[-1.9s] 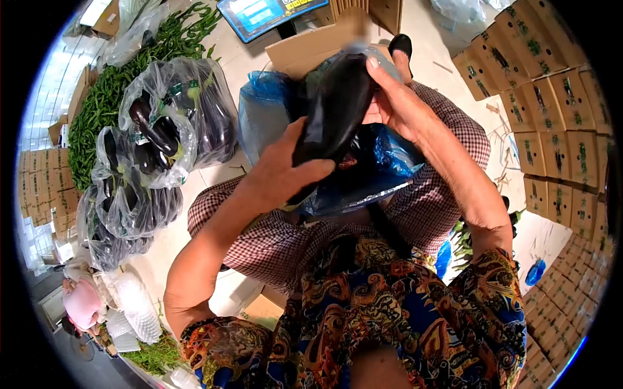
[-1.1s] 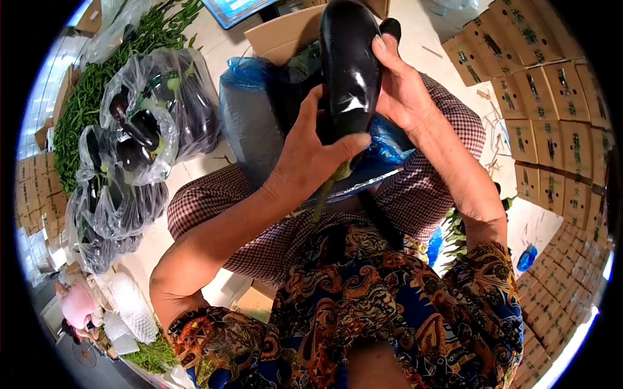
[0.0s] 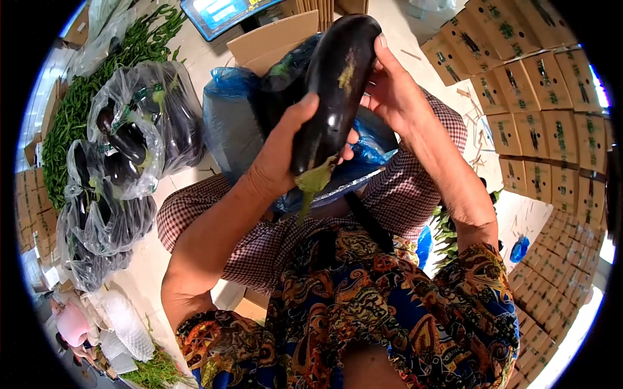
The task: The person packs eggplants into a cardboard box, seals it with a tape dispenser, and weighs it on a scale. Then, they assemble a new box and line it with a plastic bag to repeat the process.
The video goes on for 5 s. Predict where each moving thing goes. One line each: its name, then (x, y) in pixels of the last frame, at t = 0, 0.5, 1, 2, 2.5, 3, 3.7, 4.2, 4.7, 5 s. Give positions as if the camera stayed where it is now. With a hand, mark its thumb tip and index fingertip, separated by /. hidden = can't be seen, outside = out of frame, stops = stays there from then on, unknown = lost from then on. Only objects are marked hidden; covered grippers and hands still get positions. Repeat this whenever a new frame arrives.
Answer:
large dark purple eggplant: (336, 95) (350, 90) (350, 96) (301, 97) (320, 91) (320, 98) (318, 94) (310, 89) (308, 99) (308, 99)
blue plastic liner bag: (287, 131) (287, 131) (287, 131) (308, 133) (299, 129) (298, 127) (298, 127) (295, 127) (296, 132) (297, 142)
left hand: (311, 92)/(348, 109) (325, 95)/(349, 106) (320, 96)/(356, 108) (314, 122)/(279, 98) (350, 159)/(325, 106) (330, 175)/(312, 156) (330, 171)/(325, 172) (254, 82)/(260, 70) (228, 64)/(230, 63) (283, 134)/(290, 130)
right hand: (377, 40)/(361, 50) (378, 56)/(363, 46) (387, 51)/(352, 50) (301, 37)/(303, 36) (312, 35)/(314, 29) (354, 138)/(334, 121) (346, 149)/(331, 141) (340, 150)/(315, 109) (329, 34)/(326, 29) (343, 112)/(335, 107)

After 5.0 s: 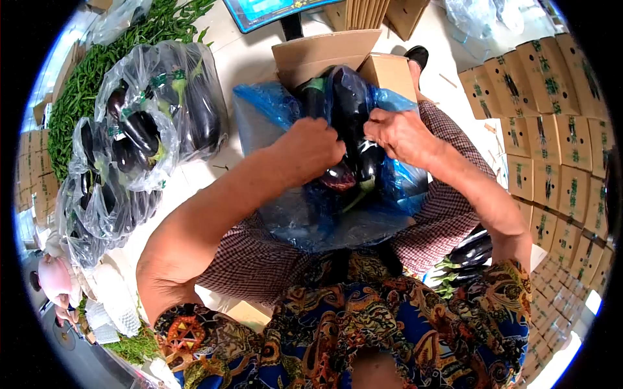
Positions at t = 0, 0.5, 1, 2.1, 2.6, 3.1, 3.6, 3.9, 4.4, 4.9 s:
blue plastic liner bag: (333, 165) (335, 164) (328, 169) (341, 161) (331, 148) (332, 130) (346, 137) (347, 134) (348, 138) (340, 140)
left hand: (318, 153)/(326, 150) (240, 102)/(227, 73) (245, 138)/(231, 146) (310, 114)/(314, 117) (378, 146)/(393, 127) (229, 68)/(228, 66) (326, 145)/(331, 130) (317, 127)/(312, 72) (318, 109)/(318, 104) (317, 93)/(327, 84)
right hand: (384, 140)/(376, 134) (390, 136)/(406, 134) (402, 190)/(398, 170) (389, 143)/(380, 117) (346, 152)/(348, 121) (362, 95)/(363, 88) (352, 129)/(355, 123) (366, 85)/(376, 59) (380, 74)/(379, 75) (352, 122)/(347, 116)

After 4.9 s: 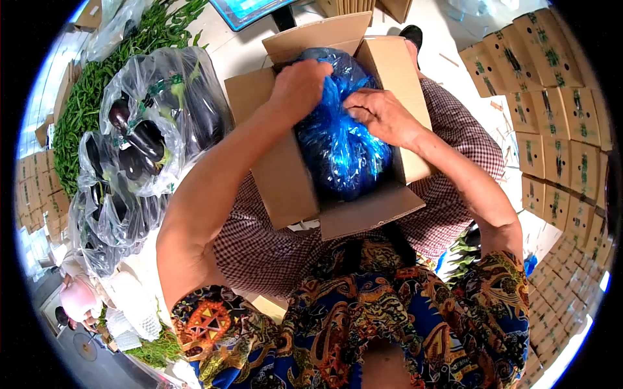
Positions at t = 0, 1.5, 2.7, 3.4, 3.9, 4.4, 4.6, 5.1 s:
blue plastic liner bag: (342, 126) (343, 117) (339, 122) (332, 125) stops
left hand: (315, 82)/(324, 72) (334, 46)/(338, 42) (323, 122)/(325, 117) (316, 112)/(316, 108) (305, 91)/(314, 69) (305, 84)/(308, 84) (306, 81)/(315, 72) (310, 81)/(311, 83)
right hand: (353, 107)/(347, 102) (361, 52)/(356, 50) (345, 76)/(339, 67) (346, 95)/(339, 87) (338, 126)/(345, 121) (349, 134)/(347, 130) (345, 132)/(352, 130) (348, 133)/(342, 126)

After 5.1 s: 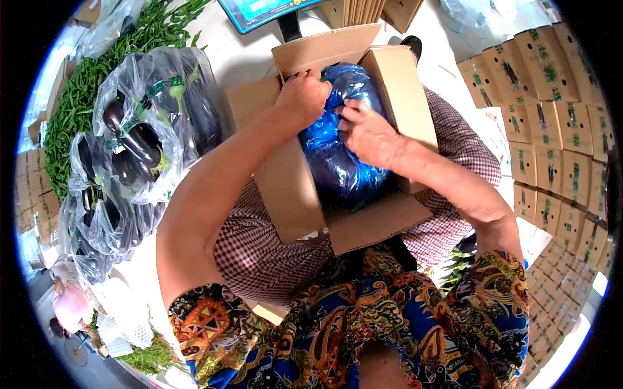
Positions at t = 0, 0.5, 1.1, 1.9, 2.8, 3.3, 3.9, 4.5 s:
blue plastic liner bag: (343, 136) (346, 139) (342, 132) (342, 140) (339, 138) (358, 139) stops
left hand: (319, 91)/(319, 92) (327, 85)/(323, 77) (326, 80)/(319, 70) (311, 101)/(308, 97) (313, 50)/(322, 33) (330, 118)/(337, 87) (342, 142)/(347, 86) (333, 173)/(345, 98)
right hand: (355, 144)/(349, 137) (342, 62)/(347, 62) (349, 54)/(345, 51) (333, 94)/(325, 91) (338, 125)/(335, 120) (375, 245)/(365, 211) (349, 183)/(357, 153) (391, 134)/(407, 126)

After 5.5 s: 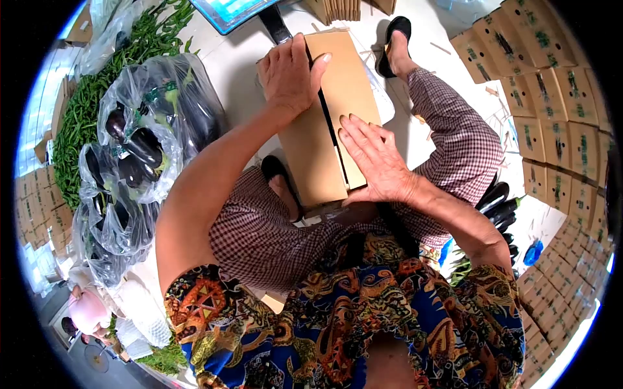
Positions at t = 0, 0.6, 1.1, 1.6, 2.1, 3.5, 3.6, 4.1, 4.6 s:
brown cardboard box: (324, 119) (313, 95) (311, 91) (310, 98) (314, 100) (324, 90) (323, 87) (324, 82) (306, 97)
yellow tape dispenser: hidden hidden hidden hidden (421, 117) (441, 119) (442, 120) (439, 35) (299, 66)
left hand: (327, 62)/(300, 33) (317, 31)/(294, 8) (319, 34)/(294, 7) (305, 28)/(290, 10) (302, 31)/(293, 14) (320, 16)/(309, 16) (318, 16)/(308, 16) (319, 10)/(308, 12) (276, 10)/(273, 4)
right hand: (349, 200)/(345, 132) (331, 114)/(331, 72) (325, 9)/(323, 6) (302, 87)/(329, 29) (305, 73)/(320, 14) (448, 134)/(456, 115) (444, 133)/(456, 123) (432, 59)/(439, 30) (317, 84)/(306, 47)

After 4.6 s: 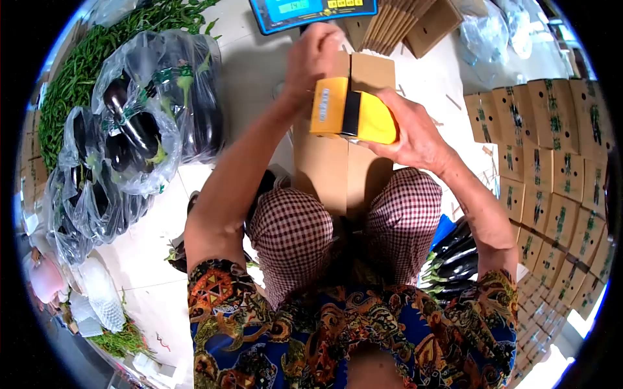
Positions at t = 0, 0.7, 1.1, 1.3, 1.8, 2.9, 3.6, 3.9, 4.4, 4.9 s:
brown cardboard box: (345, 138) (345, 138) (345, 138) (345, 138) (345, 138) (345, 138) (328, 146) (325, 148) (323, 154) (324, 141)
yellow tape dispenser: (353, 114) (351, 118) (338, 119) (356, 122) (352, 124) (346, 131) (334, 142) (336, 143) (372, 142) (398, 143)
left hand: (339, 43)/(336, 33) (301, 109)/(315, 106) (269, 105)/(278, 111) (233, 113)/(240, 122) (233, 123)/(237, 128) (278, 132)/(278, 127) (388, 73)/(378, 73) (382, 78)/(374, 74) (373, 79)/(375, 70) (262, 70)/(267, 63)
right hand: (367, 139)/(370, 101) (359, 145)/(363, 107) (359, 144)/(364, 110) (376, 144)/(380, 111) (373, 142)/(373, 112) (371, 144)/(369, 118) (373, 154)/(366, 117) (381, 146)/(371, 115) (403, 148)/(394, 120) (405, 150)/(411, 132)

